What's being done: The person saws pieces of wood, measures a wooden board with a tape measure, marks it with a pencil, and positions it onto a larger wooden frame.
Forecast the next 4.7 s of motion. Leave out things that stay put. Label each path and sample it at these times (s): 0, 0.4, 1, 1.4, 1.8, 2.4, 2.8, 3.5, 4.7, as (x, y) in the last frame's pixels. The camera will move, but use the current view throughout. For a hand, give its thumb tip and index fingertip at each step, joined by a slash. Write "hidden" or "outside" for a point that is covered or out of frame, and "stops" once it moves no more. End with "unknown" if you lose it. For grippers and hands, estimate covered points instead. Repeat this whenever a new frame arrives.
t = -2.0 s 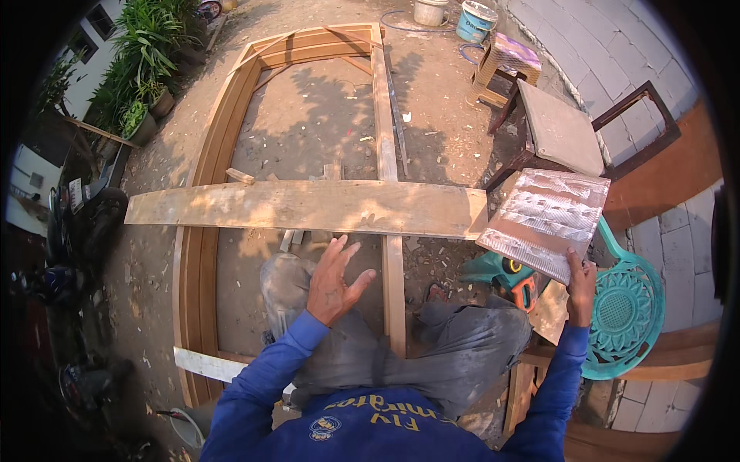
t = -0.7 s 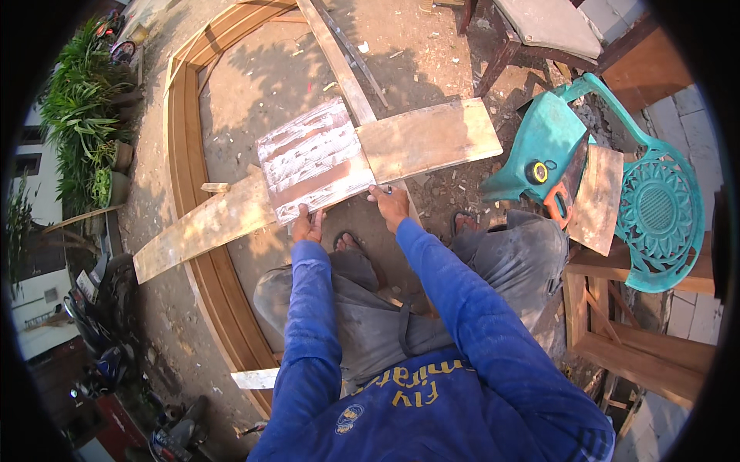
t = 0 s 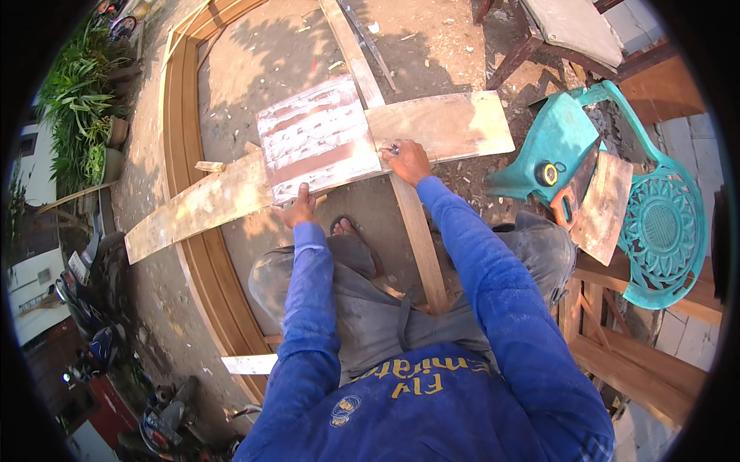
blue pencil: (391, 149) (387, 144) (391, 145) (394, 144) (388, 145) (390, 147) (399, 142) (406, 140) (399, 111)
left hand: (303, 187)/(272, 204) (289, 196)/(273, 204) (291, 193)/(277, 201) (293, 193)/(280, 201) (289, 195)/(276, 201) (291, 195)/(278, 203) (296, 191)/(282, 199) (300, 189)/(283, 197) (364, 176)/(350, 156)
right hand: (383, 151)/(392, 148) (378, 153)/(390, 149) (381, 154)/(390, 147) (384, 153)/(393, 149) (380, 154)/(390, 149) (381, 155)/(390, 150) (388, 153)/(396, 149) (390, 151)/(397, 149) (393, 106)/(396, 119)

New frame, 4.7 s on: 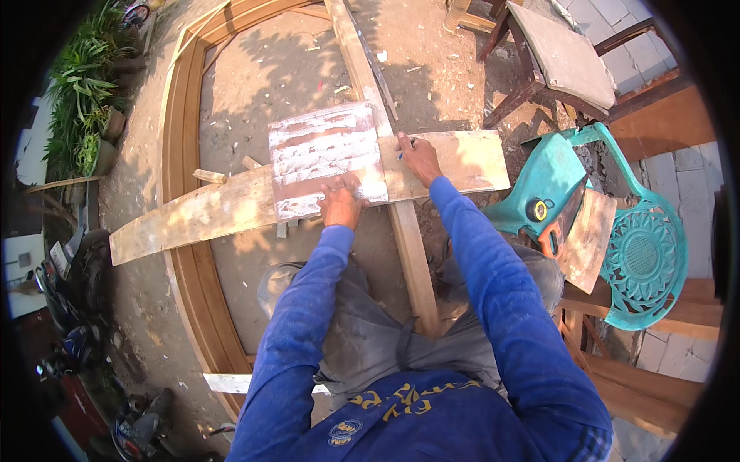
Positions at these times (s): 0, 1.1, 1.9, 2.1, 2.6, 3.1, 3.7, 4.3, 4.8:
square brown tile with white streaks: (327, 159) (327, 160) (327, 157) (327, 154) (327, 156) (359, 144) (659, 312) (543, 319) (545, 312)
blue pencil: (406, 143) (393, 145) (398, 205) (391, 175) (385, 162) (414, 152) (664, 386) (556, 342) (553, 315)
left hand: (366, 203)/(353, 183) (366, 203)/(354, 183) (343, 187)/(329, 173) (307, 183)/(278, 171) (286, 175)/(255, 179) (313, 175)/(308, 183) (503, 191)/(484, 160) (296, 262)/(266, 235) (302, 268)/(268, 250)
right hand: (401, 138)/(401, 150) (390, 150)/(393, 151) (401, 210)/(407, 213) (385, 184)/(396, 185) (363, 164)/(387, 169) (401, 160)/(418, 156) (655, 379)/(662, 372) (554, 343)/(559, 341) (562, 335)/(568, 333)

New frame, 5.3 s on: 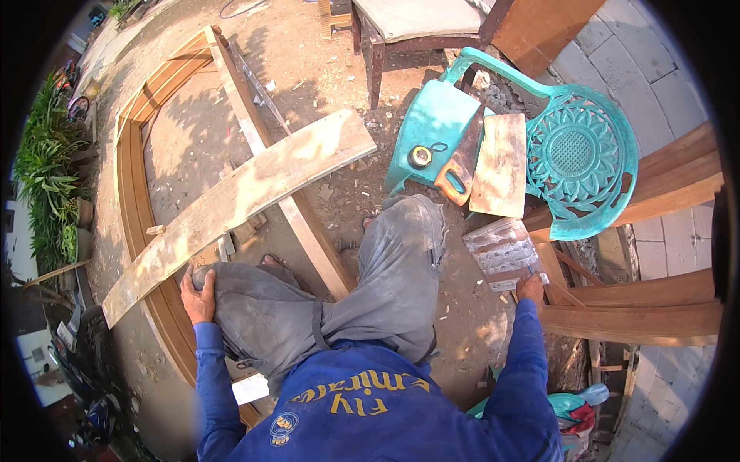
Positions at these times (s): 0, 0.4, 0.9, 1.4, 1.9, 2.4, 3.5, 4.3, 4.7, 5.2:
long wooden plank: (237, 199) (237, 199) (237, 199) (237, 199) (247, 199) (236, 206) (247, 227) stops
hand saw with orange handle: (461, 167) (461, 167) (462, 161) (464, 161) (464, 161) (493, 134) (307, 197) (302, 203) stops
blue pencil: (476, 228) (458, 205) hidden hidden hidden hidden hidden hidden hidden hidden
left hand: (210, 274)/(190, 267) (216, 258)/(192, 247) (233, 239)/(233, 244) (224, 231)/(231, 248) (205, 230)/(219, 244) (193, 231)/(206, 230) (225, 239)/(235, 239) (279, 168)/(261, 173) (284, 167)/(269, 178) (284, 167)/(269, 178)
right hand: (523, 274)/(531, 276) (459, 211)/(458, 212) (439, 166)/(442, 176) (437, 167)/(444, 174) (441, 178)/(453, 183) (515, 157)/(503, 163) (322, 231)/(331, 228) (319, 237)/(325, 230) (318, 242)/(327, 240) (314, 238)/(321, 234)

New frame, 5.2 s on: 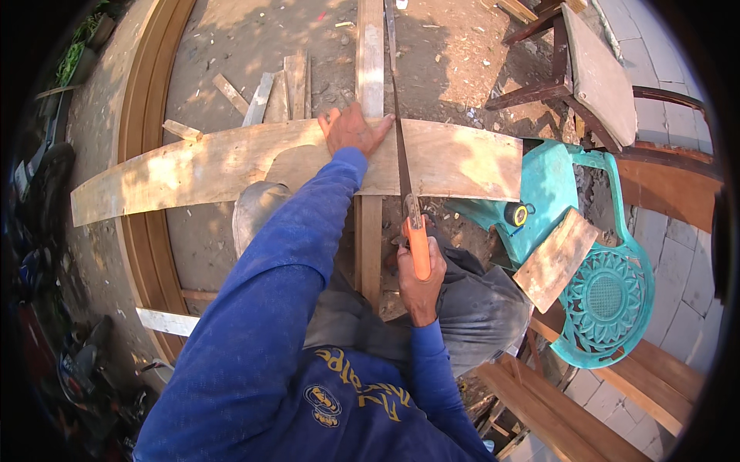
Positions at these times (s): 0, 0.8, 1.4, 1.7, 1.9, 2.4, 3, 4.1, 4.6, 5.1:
long wooden plank: (301, 156) (298, 157) (318, 159) (300, 160) (296, 159) (295, 160) stops
hand saw with orange handle: (410, 202) (415, 174) (408, 162) (416, 251) (410, 155) (410, 169) (407, 137) (409, 135) (407, 135) (413, 175)
left hand: (391, 120)/(360, 114) (380, 113)/(361, 115) (361, 114)/(340, 115) (359, 117)/(342, 125) (360, 116)/(343, 123) stops
right hand: (403, 250)/(412, 251) (414, 220)/(415, 216) (402, 199)/(407, 202) (412, 303)/(414, 293) (411, 196)/(411, 192) (409, 211)/(413, 213) (408, 181)/(408, 185) (410, 171)/(407, 174) (411, 169)/(408, 172) (414, 218)/(410, 213)

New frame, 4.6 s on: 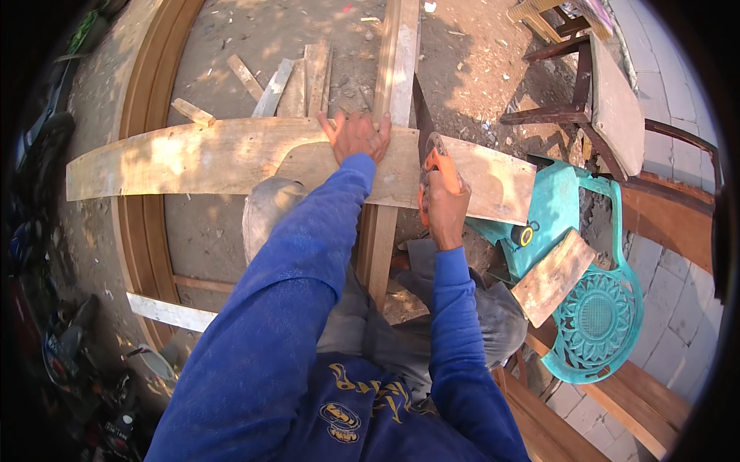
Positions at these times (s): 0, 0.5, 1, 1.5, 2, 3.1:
hand saw with orange handle: (434, 144) (434, 186) (435, 249) (434, 272) (433, 263) (433, 206)
right hand: (434, 179)/(429, 182) (431, 229)/(427, 223) (430, 297)/(431, 280) (427, 329)/(429, 309) (428, 322)/(432, 299) (429, 256)/(428, 246)

